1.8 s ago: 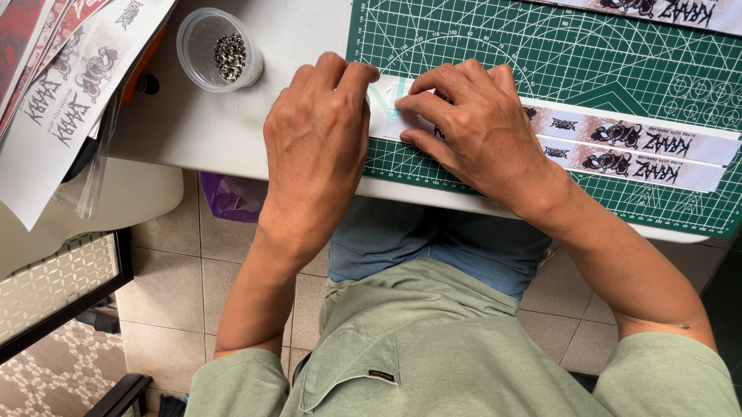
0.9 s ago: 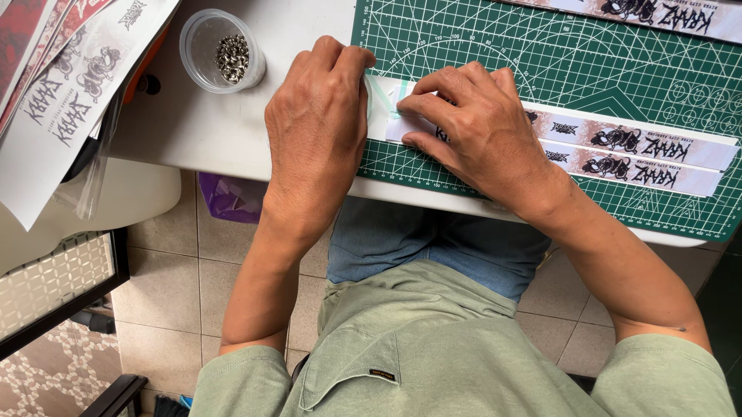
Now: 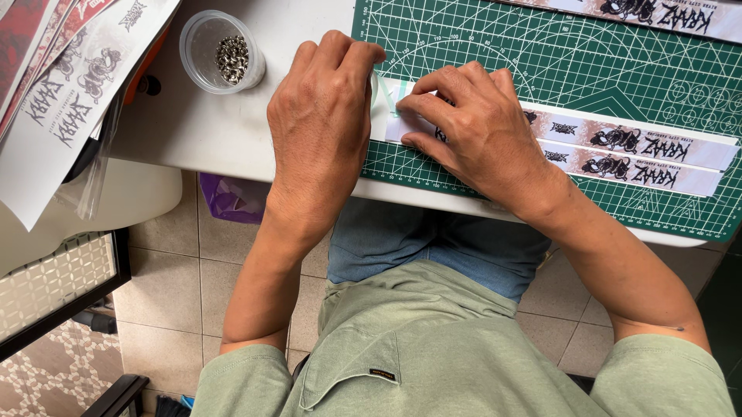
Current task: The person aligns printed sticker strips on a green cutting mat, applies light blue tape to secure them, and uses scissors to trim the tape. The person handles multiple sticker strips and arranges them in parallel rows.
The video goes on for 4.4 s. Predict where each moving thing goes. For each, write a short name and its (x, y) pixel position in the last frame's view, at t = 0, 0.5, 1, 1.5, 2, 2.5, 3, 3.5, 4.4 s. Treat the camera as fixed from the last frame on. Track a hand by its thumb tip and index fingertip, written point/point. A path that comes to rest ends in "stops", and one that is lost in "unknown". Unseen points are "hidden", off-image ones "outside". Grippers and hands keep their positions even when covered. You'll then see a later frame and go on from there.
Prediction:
right hand: (403, 143)/(407, 111) (404, 144)/(406, 110) (404, 145)/(407, 109) (406, 141)/(406, 100) (428, 142)/(430, 111) (451, 200)/(471, 156) (455, 187)/(469, 152) stops

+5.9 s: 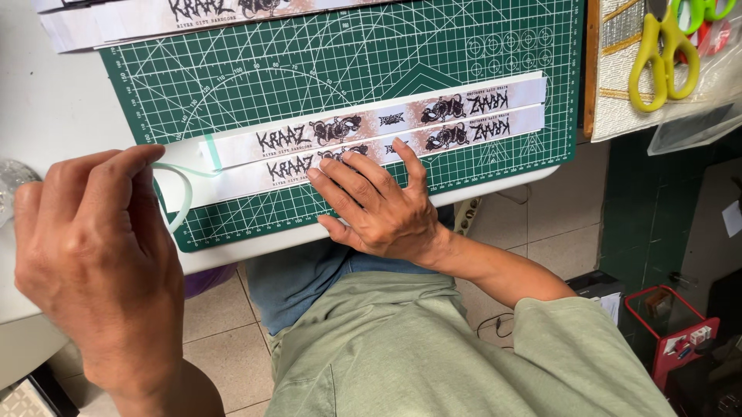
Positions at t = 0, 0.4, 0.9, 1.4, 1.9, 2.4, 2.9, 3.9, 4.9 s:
light blue tape roll: (169, 197) (169, 198) (178, 193) (177, 191) (176, 191) (182, 190) (183, 192) (186, 196) (194, 209)
left hand: (138, 192)/(147, 179) (142, 179)/(151, 162) (155, 185)/(162, 155) (154, 181)/(159, 157) (154, 181)/(158, 155) (159, 183)/(163, 157) (162, 188)/(166, 159) (161, 192)/(166, 163) (172, 213)/(177, 174)
right hand: (317, 216)/(313, 173) (318, 216)/(313, 175) (311, 190)/(287, 146) (271, 170)/(227, 150) (267, 174)/(225, 156) (268, 172)/(227, 155) (267, 170)/(232, 158) (261, 175)/(226, 163) (253, 180)/(232, 164)

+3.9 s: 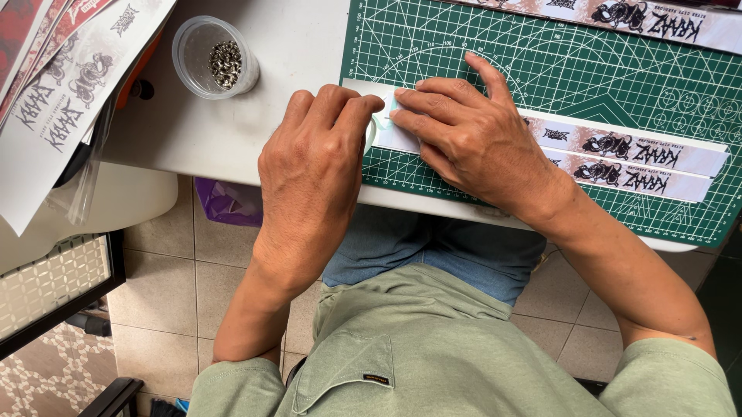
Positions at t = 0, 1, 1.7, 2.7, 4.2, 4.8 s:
left hand: (351, 123)/(371, 101) (350, 144)/(373, 113) (350, 162)/(375, 131) (370, 153)/(380, 129) (384, 154)/(379, 133) (381, 148)/(376, 137)
right hand: (411, 144)/(392, 122) (404, 145)/(394, 125) (411, 139)/(396, 126) (408, 148)/(393, 128) (414, 160)/(394, 128) (415, 169)/(393, 135)

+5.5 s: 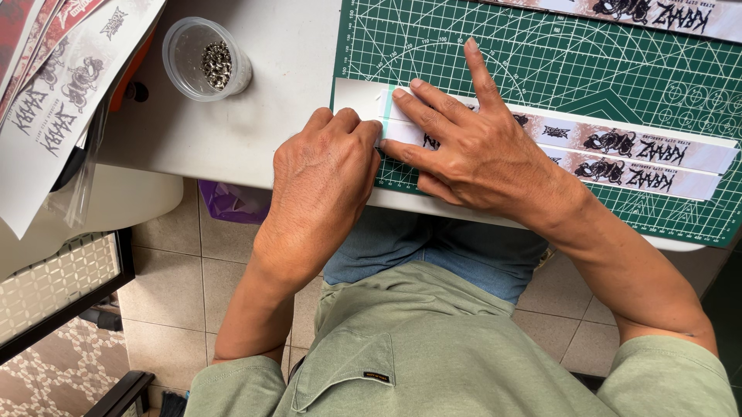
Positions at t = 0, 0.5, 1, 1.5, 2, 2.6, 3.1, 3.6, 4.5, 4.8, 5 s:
light blue tape roll: hidden hidden hidden hidden hidden hidden (358, 213) (347, 234) (362, 243) (366, 232) (362, 220)
green-handled scissors: hidden hidden hidden hidden hidden hidden hidden outside outside (702, 261) (645, 273)
left hand: (376, 148)/(368, 142) (377, 148)/(368, 143) (379, 152)/(369, 151) (375, 156)/(369, 151) (377, 152)/(370, 147) (380, 165)/(378, 150) (365, 172)/(368, 132) (356, 203)/(347, 168) (381, 211)/(366, 181) (389, 204)/(373, 174) (391, 197)/(373, 175)
right hand: (414, 179)/(385, 148) (413, 180)/(386, 149) (415, 185)/(382, 151) (426, 183)/(393, 155) (413, 190)/(389, 159) (436, 153)/(403, 112) (427, 150)/(400, 111) (429, 165)/(422, 110) unknown

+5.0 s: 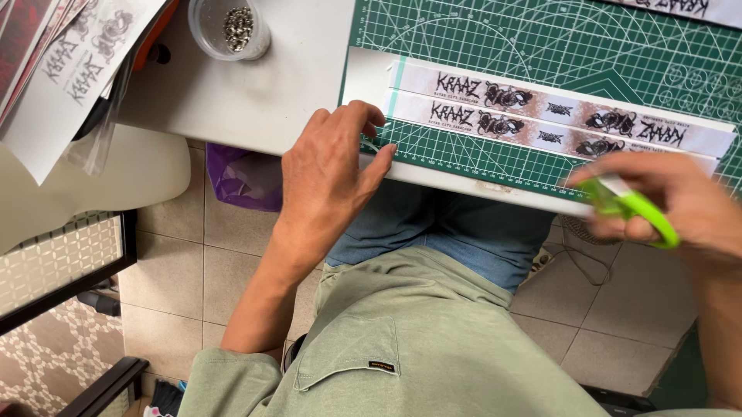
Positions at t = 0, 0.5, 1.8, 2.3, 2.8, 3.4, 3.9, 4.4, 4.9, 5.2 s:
light blue tape roll: (362, 168) (369, 150) (354, 167) (360, 230) (425, 297) (449, 301) (467, 303) (488, 324) (488, 343) (493, 334)
green-handled scissors: (624, 202) (449, 156) (431, 170) (671, 60) (690, 67) (702, 73) stops
left hand: (391, 148)/(375, 123) (385, 145)/(375, 123) (371, 157)/(361, 149) (377, 220)/(369, 213) (437, 297)/(437, 295) (460, 315)/(467, 321) (473, 334)/(479, 302) (477, 363)/(504, 288) (480, 374)/(501, 306) (488, 369)/(507, 300)
right hand: (648, 220)/(571, 192) (445, 149)/(441, 183) (427, 185)/(432, 194) (680, 98)/(741, 53) (705, 119)/(718, 107) (478, 288)/(468, 280) (505, 290)/(500, 280) (521, 304)/(518, 289) (527, 308)/(521, 293) (550, 282)/(546, 265)

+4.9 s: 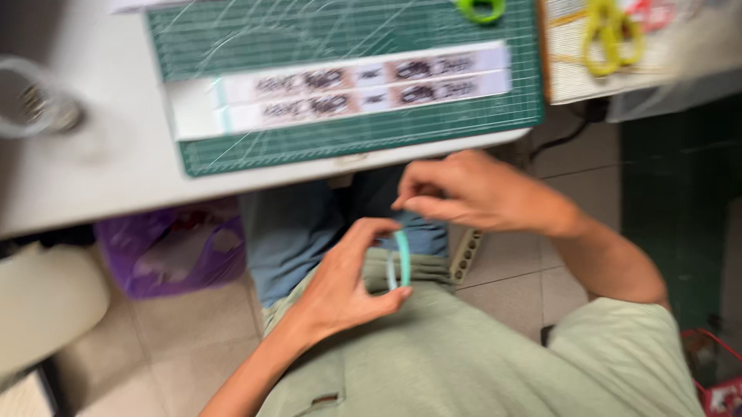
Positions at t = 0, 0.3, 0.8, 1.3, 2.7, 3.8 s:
light blue tape roll: (398, 259) (398, 249) (384, 234) (385, 208) (390, 141) (385, 138)
left hand: (407, 294)/(398, 224) (408, 283)/(396, 212) (404, 262)/(377, 196) (393, 241)/(388, 236) (389, 144)/(392, 111) (419, 177)/(390, 96)
right hand: (409, 207)/(404, 200) (418, 176)/(413, 168) (443, 188)/(433, 171) (425, 123)/(416, 111) (369, 18)/(366, 15) (363, 10)/(363, 6)

